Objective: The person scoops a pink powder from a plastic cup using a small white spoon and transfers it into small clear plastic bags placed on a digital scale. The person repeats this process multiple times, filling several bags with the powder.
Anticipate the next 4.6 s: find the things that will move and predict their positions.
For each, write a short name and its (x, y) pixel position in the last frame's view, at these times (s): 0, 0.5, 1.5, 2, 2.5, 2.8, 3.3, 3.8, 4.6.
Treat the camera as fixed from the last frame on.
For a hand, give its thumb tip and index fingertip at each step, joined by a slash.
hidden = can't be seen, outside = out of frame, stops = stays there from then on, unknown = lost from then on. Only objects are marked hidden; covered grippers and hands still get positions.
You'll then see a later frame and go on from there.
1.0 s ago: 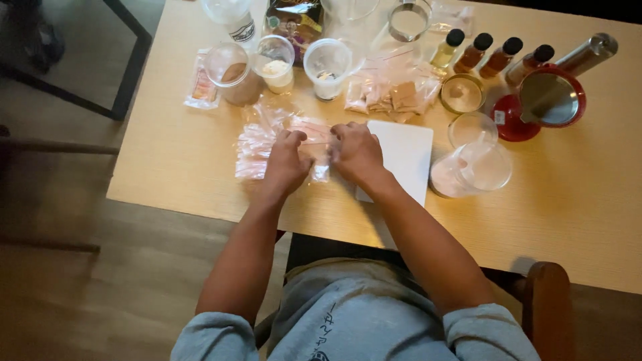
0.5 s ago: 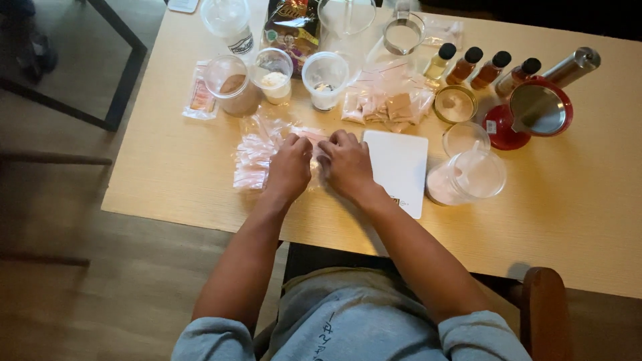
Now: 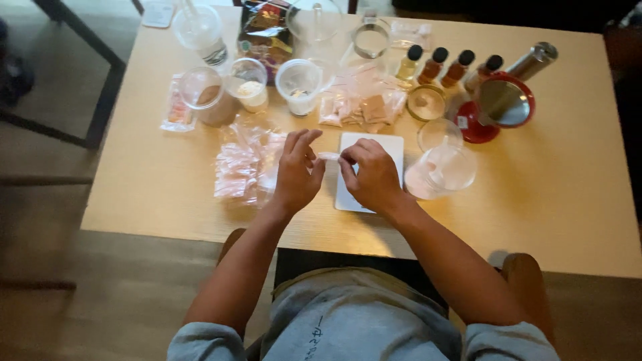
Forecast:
small clear plastic bag: (328, 157) (373, 168) (370, 178) (374, 180) (375, 179) (375, 181) (373, 175) (371, 174) (400, 180)
left hand: (319, 159)/(320, 134) (373, 162)/(369, 160) (366, 184)/(367, 164) (379, 200)/(381, 158) (380, 196)/(382, 158) (381, 198)/(385, 162) (380, 194)/(381, 156) (374, 188)/(379, 158) (411, 199)/(406, 163)
right hand: (341, 159)/(342, 160) (375, 165)/(382, 177) (380, 176)/(375, 176) (380, 176)/(384, 174) (384, 174)/(389, 172) (381, 173)/(388, 173) (384, 182)/(376, 179) (383, 180)/(379, 176) (443, 155)/(441, 153)

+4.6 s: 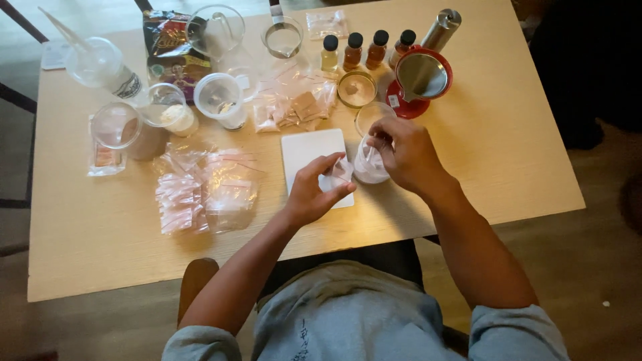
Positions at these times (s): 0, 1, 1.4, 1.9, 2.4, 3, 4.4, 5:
small clear plastic bag: (340, 171) (344, 184) (348, 188) (346, 183) (342, 179) (344, 166) (339, 168) (339, 170)
small white plastic spoon: (373, 148) (379, 148) (377, 155) (381, 152) (388, 143) (405, 130) (399, 141) (384, 148)
left hand: (353, 187)/(341, 153) (358, 200)/(352, 163) (362, 204)/(361, 167) (358, 198)/(354, 166) (355, 192)/(346, 160) (358, 174)/(346, 146) (354, 176)/(341, 148) (355, 179)/(344, 150)
right hand: (371, 139)/(369, 138) (394, 146)/(389, 149) (379, 153)/(374, 149) (384, 148)/(381, 147) (399, 125)/(399, 124) (431, 104)/(430, 105) (408, 120)/(407, 121) (393, 135)/(390, 135)

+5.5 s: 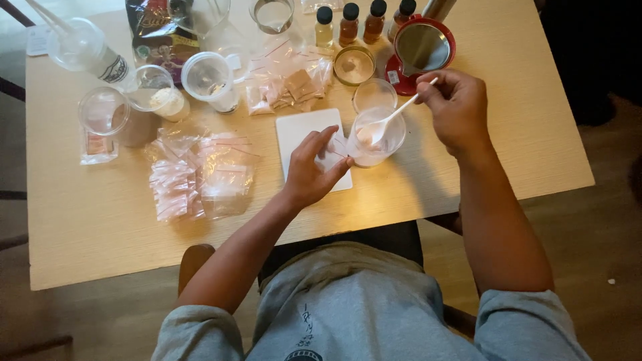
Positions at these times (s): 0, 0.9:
small white plastic spoon: (394, 114) (361, 126)
right hand: (420, 85)/(417, 80) (380, 111)/(383, 102)

